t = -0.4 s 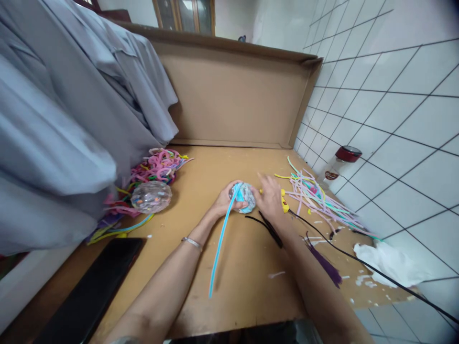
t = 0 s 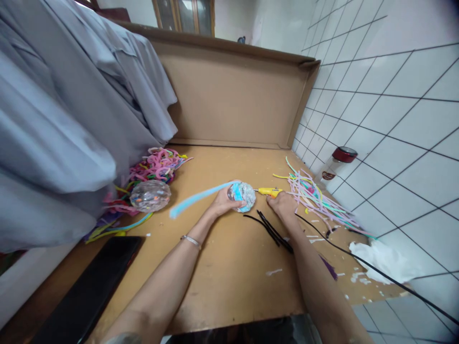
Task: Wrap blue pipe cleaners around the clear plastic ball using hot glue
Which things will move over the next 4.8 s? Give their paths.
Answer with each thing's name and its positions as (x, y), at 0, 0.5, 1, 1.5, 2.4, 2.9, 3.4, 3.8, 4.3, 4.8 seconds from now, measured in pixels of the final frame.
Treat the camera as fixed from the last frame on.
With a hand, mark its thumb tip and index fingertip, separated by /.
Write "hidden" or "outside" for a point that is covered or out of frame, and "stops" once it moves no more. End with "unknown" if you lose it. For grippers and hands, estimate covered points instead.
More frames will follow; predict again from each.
blue pipe cleaners: (203, 195) (216, 223) (216, 240) (210, 237) (219, 245) (213, 244) (205, 241) (211, 232) (227, 248) (196, 224)
yellow hot glue gun: (273, 193) (276, 181) (268, 177) stops
right hand: (268, 195)/(278, 199) (275, 186)/(283, 186) (270, 186)/(278, 180) (268, 187)/(275, 181) (270, 186)/(274, 184) stops

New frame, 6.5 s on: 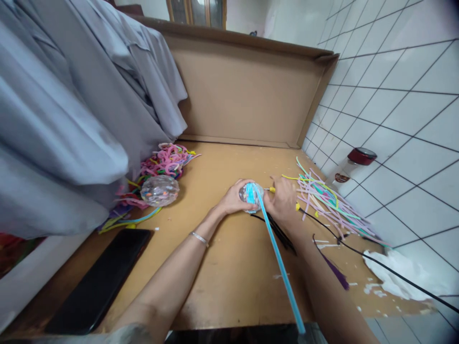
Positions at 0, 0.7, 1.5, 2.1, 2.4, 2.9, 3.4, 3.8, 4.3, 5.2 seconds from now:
blue pipe cleaners: (275, 247) (306, 233) (309, 234) (306, 230) (306, 228) (305, 231) stops
right hand: (266, 191)/(270, 180) (261, 191)/(256, 189) (257, 194)/(253, 193) stops

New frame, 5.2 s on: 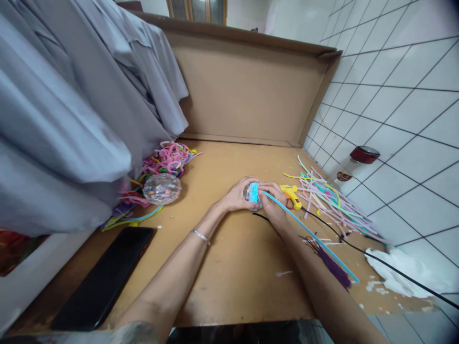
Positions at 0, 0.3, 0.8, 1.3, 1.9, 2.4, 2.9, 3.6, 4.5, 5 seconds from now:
blue pipe cleaners: (306, 228) (308, 230) (294, 243) (266, 171) (263, 208) (298, 231) (264, 235) (253, 216) (217, 178) (223, 187)
yellow hot glue gun: (290, 193) (290, 193) (290, 193) (290, 193) (290, 193) (290, 193) (284, 189) (288, 187) (277, 176) (277, 176)
right hand: (261, 191)/(256, 190) (261, 192)/(257, 191) (258, 192)/(255, 189) (259, 192)/(257, 183) (258, 192)/(256, 185) (262, 191)/(256, 187) (276, 185)/(278, 180) (286, 190)/(297, 192) (279, 184)/(285, 181) (279, 184)/(283, 182)

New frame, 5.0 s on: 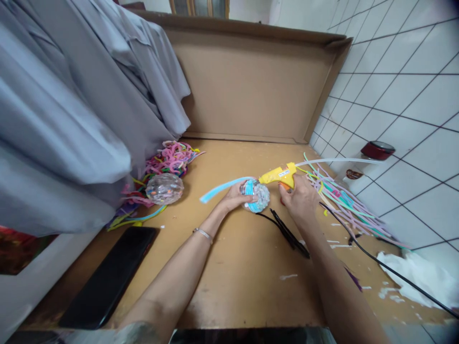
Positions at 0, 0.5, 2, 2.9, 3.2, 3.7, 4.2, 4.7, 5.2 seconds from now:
blue pipe cleaners: (224, 186) (248, 214) (227, 208) (245, 214) (229, 210) (236, 211) (287, 241) (315, 227) (319, 221)
yellow hot glue gun: (280, 175) (282, 175) (282, 174) (281, 175) (289, 173) (290, 190) (296, 195) stops
right hand: (283, 183)/(288, 180) (284, 183)/(288, 181) (286, 184)/(288, 181) (285, 185)/(288, 182) (287, 182)/(293, 184) (288, 191)/(301, 191) (264, 191)/(258, 185) (266, 191)/(261, 189) (264, 193)/(260, 193)

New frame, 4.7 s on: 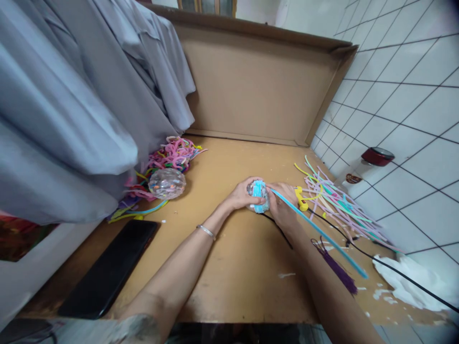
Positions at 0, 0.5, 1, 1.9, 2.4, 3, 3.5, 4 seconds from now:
blue pipe cleaners: (316, 227) (319, 222) (309, 228) (306, 227) (295, 238) (295, 243) (289, 244) (290, 244)
right hand: (269, 190)/(264, 189) (266, 192)/(262, 192) (265, 194)/(260, 194) stops

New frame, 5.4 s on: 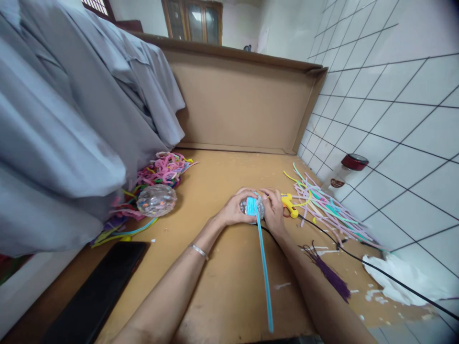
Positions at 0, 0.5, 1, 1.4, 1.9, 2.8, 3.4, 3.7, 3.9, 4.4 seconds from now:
blue pipe cleaners: (264, 263) (266, 257) (266, 259) (274, 257) (278, 253) (262, 259) (262, 262) (267, 261) (257, 260) (264, 244)
right hand: (265, 197)/(259, 191) (261, 196)/(254, 195) (260, 196)/(252, 192) (259, 197)/(252, 193) (257, 197)/(252, 193) (255, 199)/(254, 193) (259, 197)/(257, 189) stops

